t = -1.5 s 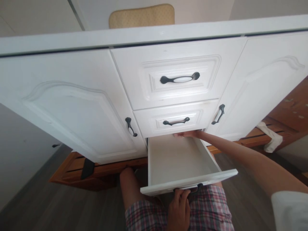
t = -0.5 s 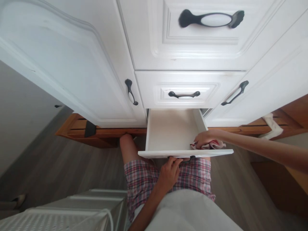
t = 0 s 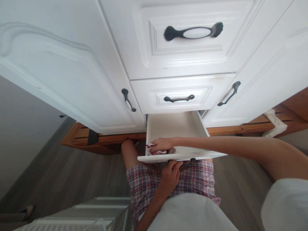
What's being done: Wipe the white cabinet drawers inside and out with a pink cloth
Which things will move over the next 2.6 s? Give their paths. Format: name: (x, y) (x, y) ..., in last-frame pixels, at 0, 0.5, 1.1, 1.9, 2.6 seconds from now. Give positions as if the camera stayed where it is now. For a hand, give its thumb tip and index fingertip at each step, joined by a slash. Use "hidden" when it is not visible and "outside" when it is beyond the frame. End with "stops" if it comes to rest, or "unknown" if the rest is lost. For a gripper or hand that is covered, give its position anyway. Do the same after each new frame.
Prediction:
pink cloth: (161, 151) (190, 157) (222, 165) (178, 137) (152, 121)
white drawer with black handle: (178, 140) (174, 137) (172, 123) stops
left hand: (177, 169)/(182, 162) (173, 157)/(182, 153) (170, 129)/(176, 126) (155, 137)/(158, 134) (136, 151)/(134, 148)

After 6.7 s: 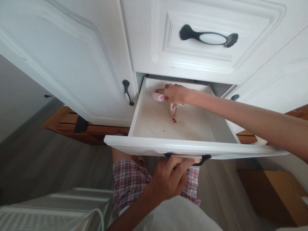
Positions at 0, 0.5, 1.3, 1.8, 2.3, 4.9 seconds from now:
pink cloth: (164, 99) (166, 112) (171, 140) (170, 113) hidden (149, 97)

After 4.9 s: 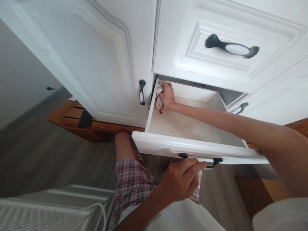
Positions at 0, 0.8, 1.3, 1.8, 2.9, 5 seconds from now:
pink cloth: (160, 98) (190, 90) (210, 102) (233, 143) hidden hidden
white drawer with black handle: (193, 132) (197, 129) (203, 130) (201, 130) (199, 126) (193, 101)
left hand: (197, 174)/(206, 164) (195, 173)/(206, 163) (193, 170)/(205, 164) (194, 171)/(204, 164) (192, 169)/(203, 165) (188, 112)/(192, 105)
right hand: (161, 89)/(158, 87) (183, 94)/(178, 94) (208, 106)/(206, 107) (225, 138)/(220, 140) unknown

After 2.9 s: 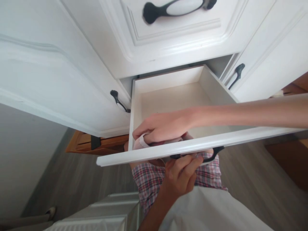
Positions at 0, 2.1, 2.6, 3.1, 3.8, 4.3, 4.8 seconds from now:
pink cloth: hidden hidden (268, 111) (191, 75) (183, 107) (190, 78) (139, 106)
white drawer with black handle: (183, 119) (175, 90) stops
left hand: (191, 167)/(201, 159) (176, 102)/(177, 94) (160, 125)/(159, 118) (138, 154)/(132, 151) stops

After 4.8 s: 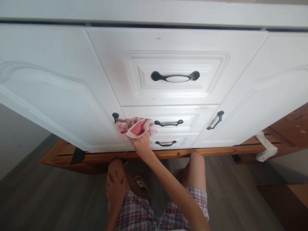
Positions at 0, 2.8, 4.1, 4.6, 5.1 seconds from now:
pink cloth: (136, 128) (216, 160) hidden (149, 175) (160, 139)
white drawer with black handle: (166, 142) (162, 162) (164, 171) (169, 171) (169, 172)
left hand: (123, 175)/(115, 171) (167, 172)/(168, 167) (165, 200)/(171, 194) stops
right hand: (130, 135)/(125, 127) (200, 163)/(200, 149) unknown

